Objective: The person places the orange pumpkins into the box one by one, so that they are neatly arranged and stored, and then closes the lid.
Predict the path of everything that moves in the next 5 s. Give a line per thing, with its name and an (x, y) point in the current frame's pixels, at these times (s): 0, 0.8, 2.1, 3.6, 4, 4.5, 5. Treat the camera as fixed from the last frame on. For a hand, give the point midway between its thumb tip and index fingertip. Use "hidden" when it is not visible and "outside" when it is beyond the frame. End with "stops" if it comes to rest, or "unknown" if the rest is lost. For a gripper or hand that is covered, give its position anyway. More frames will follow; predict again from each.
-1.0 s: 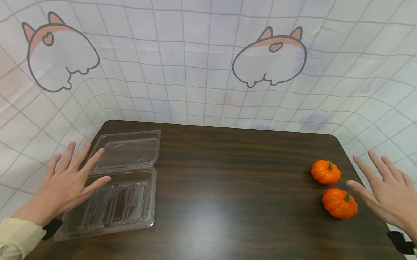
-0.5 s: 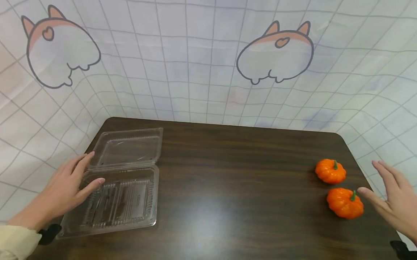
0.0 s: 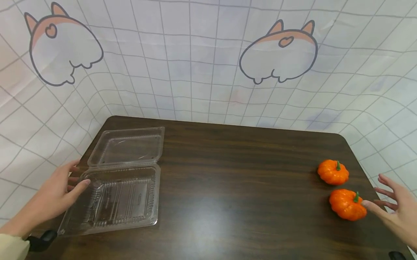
clear plastic clamshell box: (123, 183) (122, 183) (133, 183) (172, 179) (183, 178) (192, 177) (201, 178)
small orange pumpkin: (348, 205) (348, 205) (343, 201) (315, 185) (306, 181) (293, 178) (284, 178)
left hand: (90, 168) (86, 179) (100, 180) (139, 175) (149, 174) (159, 174) (168, 174)
right hand: (364, 183) (348, 194) (344, 198) (316, 184) (308, 179) (295, 176) (286, 177)

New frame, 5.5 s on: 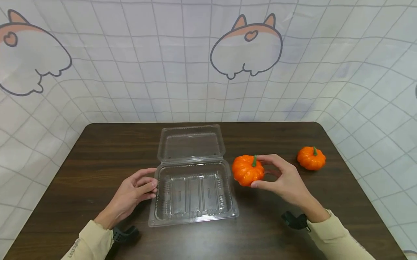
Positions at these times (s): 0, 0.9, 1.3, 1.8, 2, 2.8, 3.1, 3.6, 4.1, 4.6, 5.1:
clear plastic clamshell box: (193, 176) (203, 176) (207, 175) (209, 175) stops
small orange pumpkin: (248, 170) (222, 181) (214, 185) (209, 188) (207, 188) (197, 195) (196, 197) stops
left hand: (159, 174) (169, 173) (173, 173) (175, 173) stops
right hand: (252, 169) (224, 179) (217, 183) (211, 185) (209, 185) (199, 191) (197, 192) (197, 194) (202, 192) (214, 183) (236, 171)

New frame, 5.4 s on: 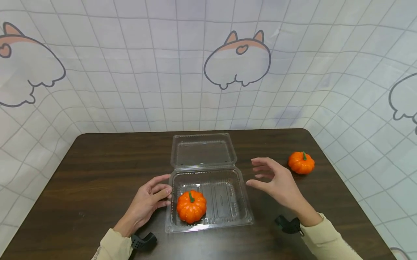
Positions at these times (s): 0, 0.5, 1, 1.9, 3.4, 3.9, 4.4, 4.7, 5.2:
right hand: (247, 171) (269, 164) (287, 161) (309, 161) (303, 163) stops

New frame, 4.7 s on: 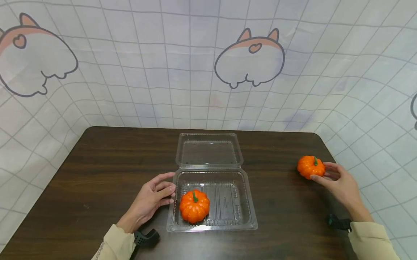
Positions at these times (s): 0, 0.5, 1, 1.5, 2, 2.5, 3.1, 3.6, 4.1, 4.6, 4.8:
small orange pumpkin: (311, 168) (306, 166) (300, 165) (293, 165) (284, 165) (276, 165) (266, 167) (259, 169) (251, 172) (242, 178) (239, 182)
right hand: (312, 168) (310, 167) (304, 167) (297, 166) (289, 166) (280, 167) (270, 168) (264, 171) (258, 173) (248, 179) (245, 181)

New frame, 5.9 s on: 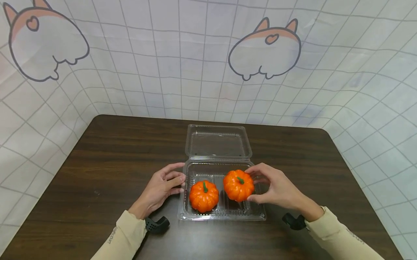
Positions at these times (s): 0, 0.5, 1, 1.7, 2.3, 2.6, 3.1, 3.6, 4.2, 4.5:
small orange pumpkin: (238, 186) (235, 189) (233, 189) (232, 191) (232, 194) stops
right hand: (244, 184) (241, 185) (237, 186) (235, 186) (236, 187) (238, 184) (244, 175) (253, 157) (256, 144) (256, 142)

